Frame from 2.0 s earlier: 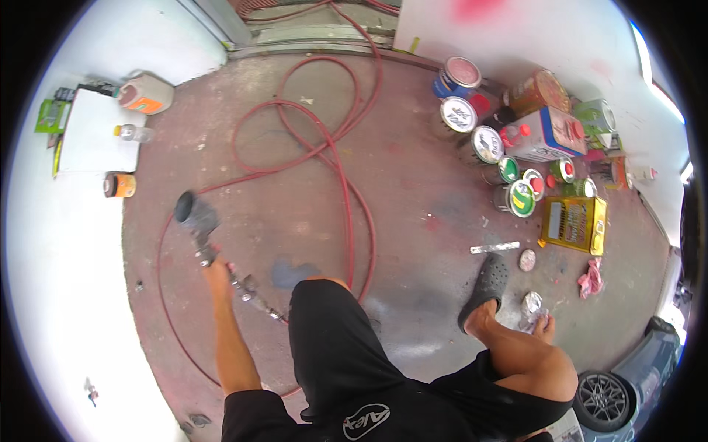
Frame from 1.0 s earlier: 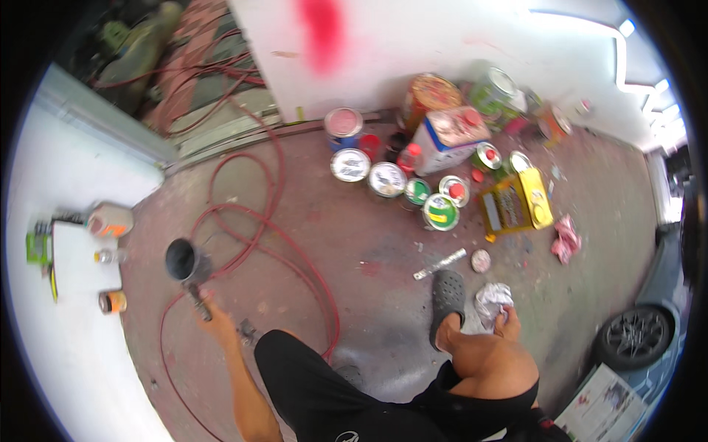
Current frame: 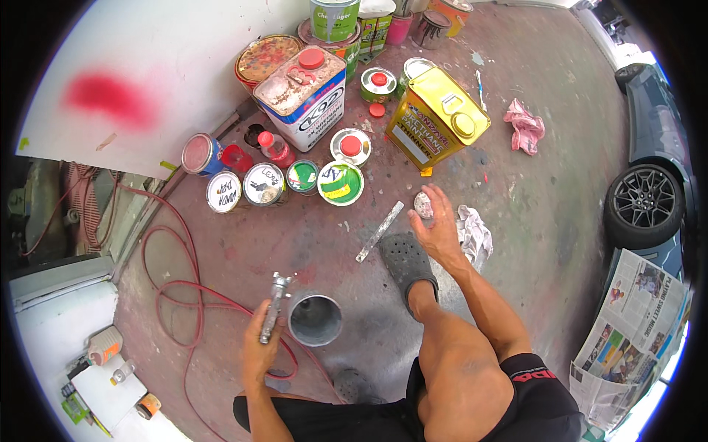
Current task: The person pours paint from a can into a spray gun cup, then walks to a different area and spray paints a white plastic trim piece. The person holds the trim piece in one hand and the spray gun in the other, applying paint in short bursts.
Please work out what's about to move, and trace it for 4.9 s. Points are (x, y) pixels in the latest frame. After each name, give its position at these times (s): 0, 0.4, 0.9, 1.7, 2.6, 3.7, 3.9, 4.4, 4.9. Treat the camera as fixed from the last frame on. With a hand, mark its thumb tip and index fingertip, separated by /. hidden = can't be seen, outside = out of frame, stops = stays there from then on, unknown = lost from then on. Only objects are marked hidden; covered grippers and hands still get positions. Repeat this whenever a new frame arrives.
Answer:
metal spray gun with cup: (297, 316) (319, 303) (311, 291) (304, 280) (305, 294) (308, 289) stops
yellow rectangular tin: (438, 118) (438, 118) (438, 118) (493, 109) (440, 43) stops
green paint can: (414, 73) (414, 73) (414, 73) (414, 73) (414, 73) (414, 73) (414, 73) (416, 83) (407, 91)
red plastic cap: (351, 145) (351, 145) (351, 145) (351, 145) (351, 145) (348, 152) (394, 144) (417, 124) (417, 124)
left hand: (282, 320)/(270, 302) (303, 316)/(288, 300) (299, 312)/(282, 298) (294, 299)/(281, 288) (292, 307)/(277, 296) (289, 315)/(280, 294) stops
right hand: (413, 214)/(425, 188) (404, 226)/(411, 204) (413, 142)/(435, 119) (502, 112)/(532, 96) (449, 39)/(470, 24) (358, 158)/(348, 139) (387, 155)/(391, 131) (408, 81)/(443, 62) (400, 87)/(418, 65)

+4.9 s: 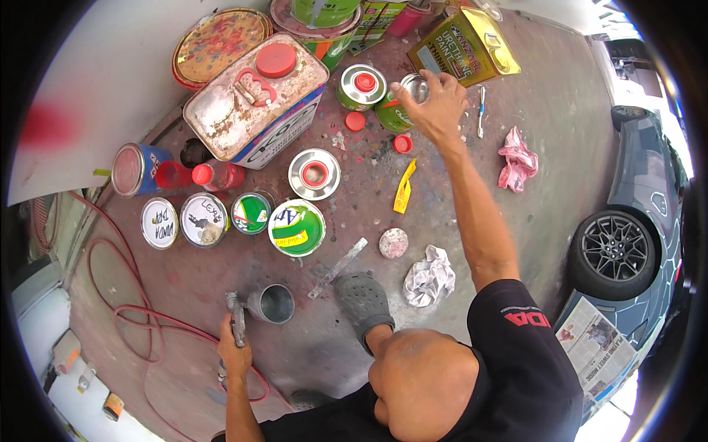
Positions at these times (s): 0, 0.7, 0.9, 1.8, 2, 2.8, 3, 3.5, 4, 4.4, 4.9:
metal spray gun with cup: (258, 307) (255, 309) (252, 310) (210, 313) (191, 316) (200, 347) (215, 352) (224, 357) (224, 362) stops
green paint can: (402, 105) (402, 101) (402, 101) (412, 101) (416, 99) (327, 301) (252, 370) outside outside outside outside
round metal can lid: (415, 90) (419, 90) (430, 81) (448, 171) stops
left hand: (239, 334)/(228, 314) (239, 333)/(227, 314) (237, 335)/(226, 316) (208, 335)/(192, 330) (194, 340)/(181, 339) (206, 369)/(196, 361) (216, 374)/(204, 359) (226, 379)/(207, 362) (228, 384)/(209, 366) stops
right hand: (394, 97)/(423, 72) (390, 93)/(422, 78) (401, 78)/(433, 71) (409, 111)/(448, 96) (410, 101)/(444, 87) (336, 318)/(402, 261) (292, 375)/(250, 375) (231, 439)/outside outside outside outside

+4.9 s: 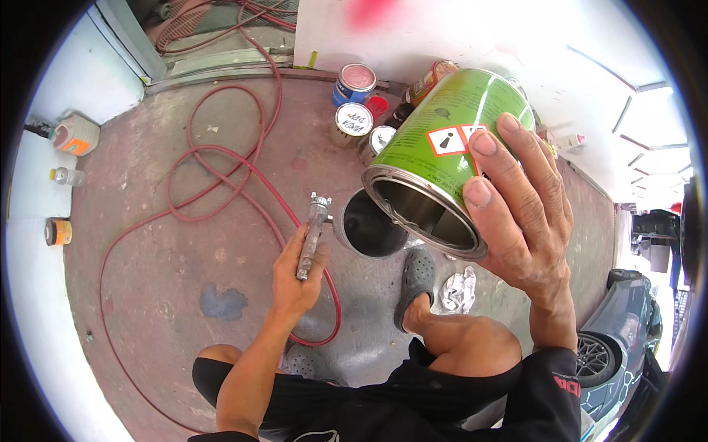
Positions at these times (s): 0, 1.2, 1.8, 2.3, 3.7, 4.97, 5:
metal spray gun with cup: (341, 227) (339, 229) (345, 234) (287, 253) (312, 238) (387, 213) (387, 214)
green paint can: (447, 162) (458, 166) (464, 200) (502, 199) (500, 170) stops
small green can with red spout: (442, 175) (442, 175) (442, 175) (442, 175) (446, 180) (481, 170) (481, 171)
left hand: (322, 247)/(310, 223) (321, 249)/(307, 228) (320, 255)/(309, 231) (280, 266)/(278, 260) (311, 248)/(311, 254) (367, 231)/(350, 209) (367, 232)/(350, 210)
right hand: (448, 201)/(471, 178) (471, 196)/(485, 198) (446, 253)/(501, 148) (489, 214)/(522, 200) (438, 192)/(457, 169) (474, 195)/(511, 130) (473, 196)/(511, 132)

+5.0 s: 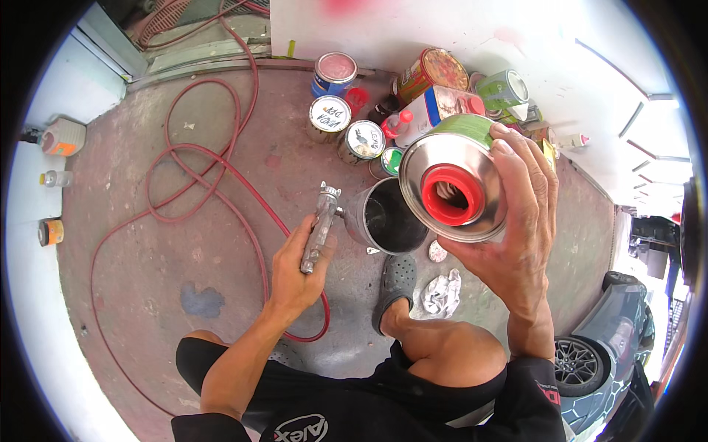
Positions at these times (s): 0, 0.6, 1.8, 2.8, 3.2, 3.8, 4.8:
metal spray gun with cup: (354, 219) (355, 215) (358, 218) (289, 231) (279, 222) (286, 230) (268, 201)
round metal can lid: (490, 221) (490, 221) (490, 221) (490, 221) (490, 221) (482, 220) (501, 162)
small green can with red spout: (456, 181) (453, 174) (461, 183) (463, 210) (443, 163) stops
left hand: (330, 239)/(315, 212) (330, 235)/(316, 210) (333, 239)/(317, 212) (285, 249)/(283, 250) (287, 236)/(285, 248) (294, 240)/(293, 250) (284, 221)/(284, 225)
right hand: (444, 211)/(491, 140) (442, 204)/(486, 143) (446, 211)/(491, 160) (440, 227)/(479, 204) (426, 172)/(455, 163) (471, 220)/(492, 224) (487, 163)/(499, 170)

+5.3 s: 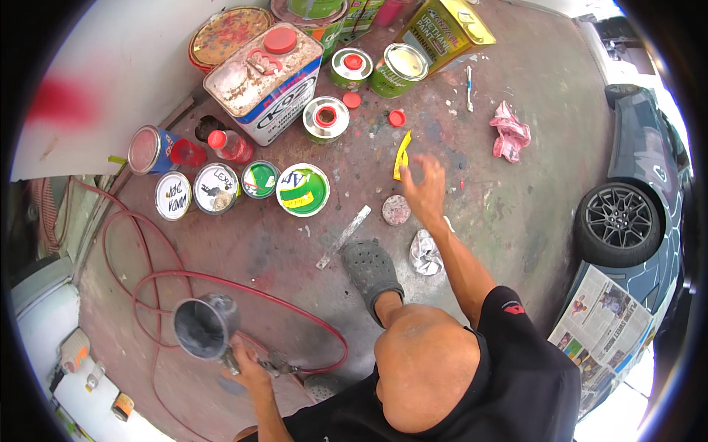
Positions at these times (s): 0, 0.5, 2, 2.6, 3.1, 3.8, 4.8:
metal spray gun with cup: (210, 331) (215, 329) (252, 325) (249, 328) (253, 338) (255, 345) (266, 336)
red plastic cap: (397, 117) (395, 118) (322, 119) stops
paint-speckled spray cup lid: (396, 210) (396, 210) (393, 209) (399, 213) (376, 228) (357, 237) (344, 240)
left hand: (232, 332)/(242, 345) (239, 339)/(245, 344) (258, 347)/(246, 337) (255, 347)/(233, 332) (251, 353)/(229, 339) stops
right hand: (404, 162)/(418, 150) (389, 121)/(395, 103) (390, 208)/(399, 186) (395, 220)/(411, 190) (371, 234)/(390, 203) (354, 241)/(370, 208) (343, 245)/(357, 210)

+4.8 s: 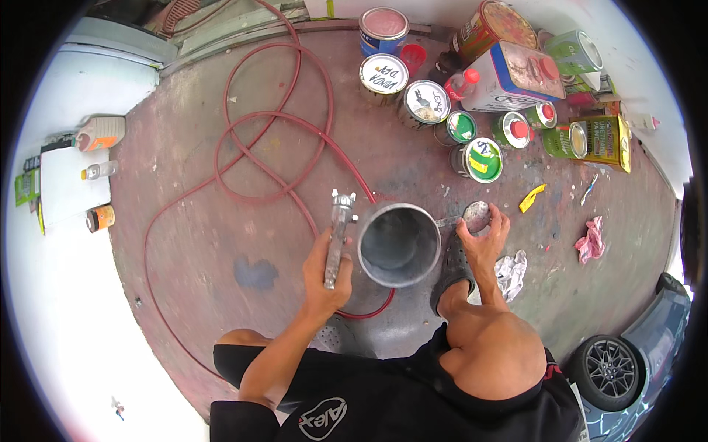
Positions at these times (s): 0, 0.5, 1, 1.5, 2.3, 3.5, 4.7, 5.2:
metal spray gun with cup: (374, 243) (371, 229) (360, 227) (361, 241) (374, 222) hidden hidden hidden
paint-speckled spray cup lid: (477, 218) (473, 218) (469, 217) (465, 218) (491, 212) hidden hidden hidden
right hand: (462, 223)/(491, 205) (461, 223)/(489, 205) (454, 223)/(483, 203) (453, 225)/(482, 203) (468, 238)/(501, 176) unknown

